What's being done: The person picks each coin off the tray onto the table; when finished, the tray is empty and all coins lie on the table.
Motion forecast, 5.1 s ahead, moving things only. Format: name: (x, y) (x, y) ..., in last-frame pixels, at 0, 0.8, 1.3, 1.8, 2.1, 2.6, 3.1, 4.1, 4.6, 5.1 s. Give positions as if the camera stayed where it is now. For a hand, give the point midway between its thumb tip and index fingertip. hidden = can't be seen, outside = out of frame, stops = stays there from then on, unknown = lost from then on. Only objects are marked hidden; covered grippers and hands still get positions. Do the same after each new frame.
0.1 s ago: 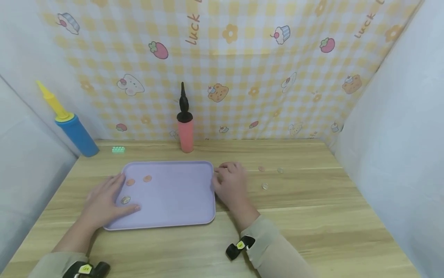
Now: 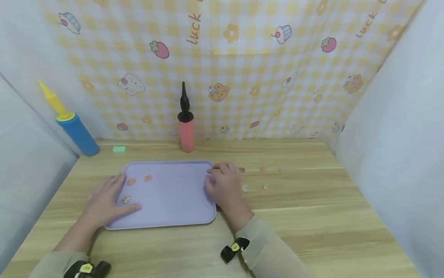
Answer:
copper coin: (148, 178) (148, 178) (148, 178) (148, 183) (148, 185) (148, 190) (143, 191) (144, 192) (142, 196) (148, 201)
right hand: (205, 174) (168, 184) (146, 188) (138, 184) (141, 186) (141, 189) (136, 190) (137, 191) (134, 198) (139, 204)

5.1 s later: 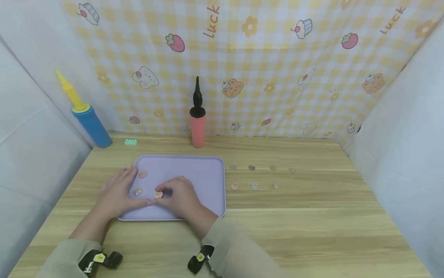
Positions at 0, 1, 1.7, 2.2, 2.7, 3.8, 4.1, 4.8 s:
copper coin: (158, 195) (182, 199) (218, 190) (244, 187) (271, 187) (294, 187) (294, 187) hidden
right hand: (150, 197) (175, 202) (211, 192) (238, 190) (266, 189) (289, 187) stops

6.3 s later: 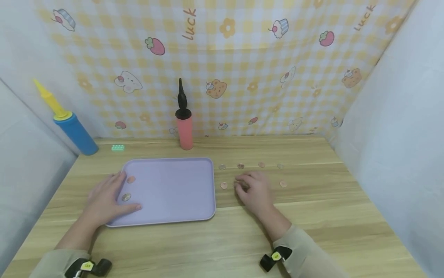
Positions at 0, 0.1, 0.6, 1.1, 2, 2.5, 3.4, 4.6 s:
right hand: (234, 183) (226, 184) (201, 190) (189, 190) (154, 196) (146, 197) (123, 203) (119, 200)

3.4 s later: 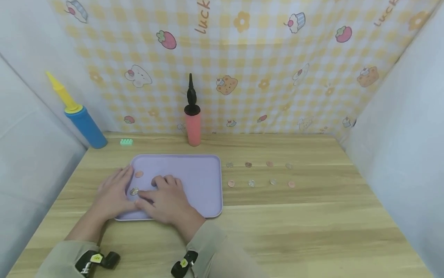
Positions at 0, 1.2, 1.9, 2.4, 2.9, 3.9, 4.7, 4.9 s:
silver coin: (135, 192) (134, 193) (137, 191) (138, 187) (138, 183) (153, 195) (188, 190) (196, 190)
right hand: (131, 197) (127, 194) (129, 194) (130, 188) (131, 183) (145, 199) (180, 193) (190, 192)

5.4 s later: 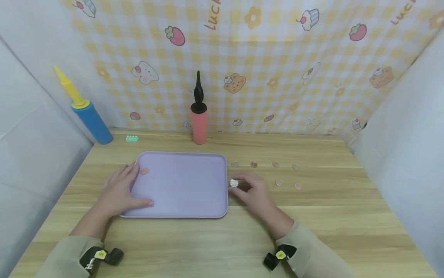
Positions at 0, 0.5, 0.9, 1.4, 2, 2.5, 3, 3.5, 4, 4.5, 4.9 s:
silver coin: (234, 183) (269, 182) (292, 184) (318, 184) (321, 187) hidden hidden hidden hidden (321, 188) (321, 188)
right hand: (227, 185) (265, 184) (288, 186) (313, 186) (318, 188) (319, 189) (319, 188) (319, 183) (301, 176) (273, 171) (247, 173)

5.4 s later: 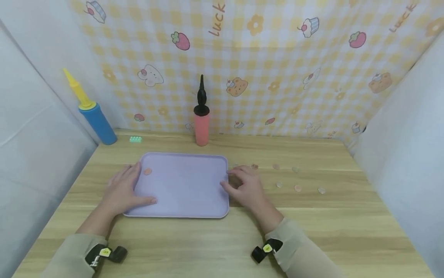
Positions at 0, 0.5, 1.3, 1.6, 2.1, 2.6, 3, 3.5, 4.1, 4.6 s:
right hand: (222, 180) (200, 175) (166, 167) (158, 166) (146, 171) (141, 172) (141, 175) (147, 179) stops

